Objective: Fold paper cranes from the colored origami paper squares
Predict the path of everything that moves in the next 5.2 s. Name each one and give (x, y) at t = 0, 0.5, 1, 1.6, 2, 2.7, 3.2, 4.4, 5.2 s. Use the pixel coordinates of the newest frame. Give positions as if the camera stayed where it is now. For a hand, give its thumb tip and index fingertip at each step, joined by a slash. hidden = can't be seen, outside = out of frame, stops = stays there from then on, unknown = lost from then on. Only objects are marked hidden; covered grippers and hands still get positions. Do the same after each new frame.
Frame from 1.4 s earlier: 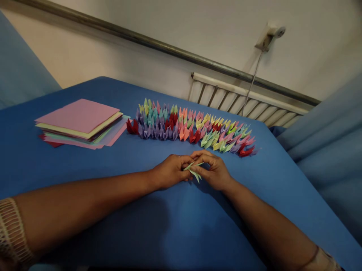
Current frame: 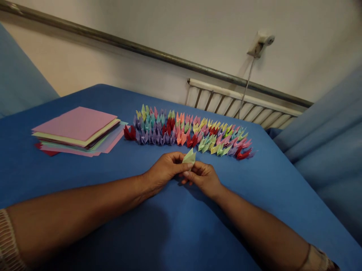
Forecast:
pale green origami crane: (189, 157) (193, 155) (189, 154) (190, 158) (190, 156) (197, 154) (192, 159) (192, 157) (198, 154)
left hand: (195, 164)/(189, 167) (191, 159)/(188, 152) (189, 157)/(184, 154) (187, 161)/(187, 156) (189, 157)/(186, 155) (193, 161)/(190, 156) (194, 167)/(190, 158) (192, 164)/(187, 164) (195, 168)/(191, 164)
right hand: (182, 171)/(182, 173) (187, 164)/(188, 170) (192, 160)/(190, 167) (191, 162)/(196, 164) (192, 163)/(193, 163) (194, 163)/(194, 160) (193, 164)/(193, 164) (190, 164)/(193, 167) (199, 159)/(198, 161)

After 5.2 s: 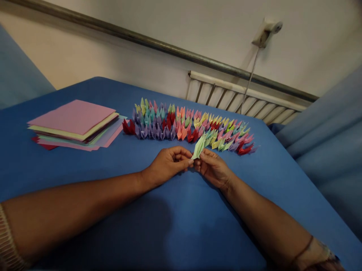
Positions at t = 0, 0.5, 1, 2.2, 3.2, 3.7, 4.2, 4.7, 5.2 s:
pale green origami crane: (198, 149) (196, 150) (192, 153) (192, 158) (191, 155) (191, 153) (190, 152) (191, 150) (193, 153)
left hand: (195, 163)/(191, 158) (193, 163)/(192, 156) (193, 160)/(190, 157) (193, 163)/(188, 163) (195, 161)/(186, 160) (194, 159)/(185, 157) (192, 157)/(185, 157) (190, 153)/(188, 154) (192, 155)/(190, 156)
right hand: (200, 154)/(198, 156) (194, 155)/(195, 159) (194, 160)/(193, 160) (201, 156)/(199, 159) (196, 155)/(197, 159) (196, 154)/(197, 157) (196, 154)/(196, 160) (197, 155)/(196, 155) (193, 157)/(195, 158)

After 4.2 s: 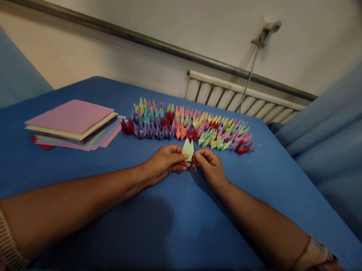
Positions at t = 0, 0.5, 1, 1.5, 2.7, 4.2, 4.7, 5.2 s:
pale green origami crane: (188, 151) (190, 150) (192, 152) (195, 149) (190, 150) stops
right hand: (195, 153)/(194, 160) (196, 154)/(195, 155) (192, 156)/(194, 157) (193, 155)/(195, 154) (190, 158)/(195, 154) (188, 162)/(191, 161) (189, 161)/(192, 163) (192, 158)/(196, 155)

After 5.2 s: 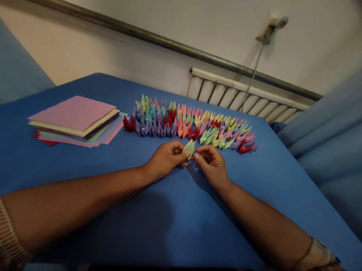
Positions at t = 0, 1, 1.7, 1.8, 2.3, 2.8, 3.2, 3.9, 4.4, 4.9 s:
pale green origami crane: (189, 149) (191, 154) (192, 154) (192, 155) (191, 157) (190, 156) (189, 156) (190, 155) (189, 153) (188, 152)
left hand: (193, 156)/(186, 156) (193, 159)/(189, 157) (195, 160)/(190, 157) (196, 160)/(191, 157) (197, 160)/(193, 159) (196, 158)/(192, 156) (196, 155)/(191, 159) (196, 154)/(193, 157) stops
right hand: (194, 156)/(197, 154) (198, 152)/(199, 153) (200, 152)/(200, 146) (200, 153)/(200, 144) (197, 157)/(198, 150) (196, 158)/(197, 156) (198, 158)/(196, 159) (198, 158)/(196, 158) (197, 158)/(194, 159) (196, 158)/(195, 156)

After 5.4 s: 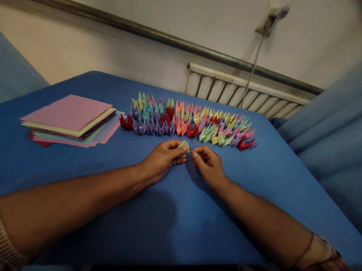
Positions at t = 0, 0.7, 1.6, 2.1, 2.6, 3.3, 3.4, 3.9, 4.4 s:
pale green origami crane: (184, 148) (184, 157) (183, 158) (191, 149) stops
left hand: (191, 148)/(187, 150) (192, 154)/(189, 156) (192, 150)/(187, 156) (190, 149)/(191, 149) (189, 153)/(187, 151) (189, 154)/(187, 153) (189, 154)/(187, 155) (187, 153)/(191, 149) (184, 150)/(188, 145)
right hand: (192, 155)/(192, 156) (188, 159)/(189, 162) (184, 162)/(187, 167) (192, 153)/(193, 158) (192, 155)/(194, 150) (195, 151)/(192, 153) (194, 153)/(192, 153) (196, 154)/(192, 153) (195, 153)/(196, 152)

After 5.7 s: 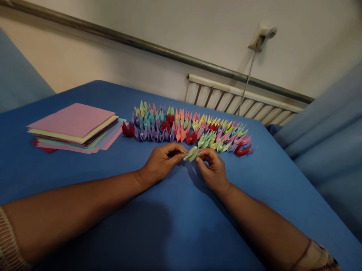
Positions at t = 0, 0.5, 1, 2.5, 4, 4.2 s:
left hand: (187, 155)/(188, 155) (186, 156)/(188, 157) (185, 151)/(184, 151) (190, 163)/(188, 160) (188, 157)/(186, 158) (187, 153)/(185, 155)
right hand: (197, 159)/(197, 158) (199, 158)/(195, 158) (201, 158)/(201, 157) (195, 163)/(193, 164) (191, 161)/(192, 159) (190, 161)/(192, 160)

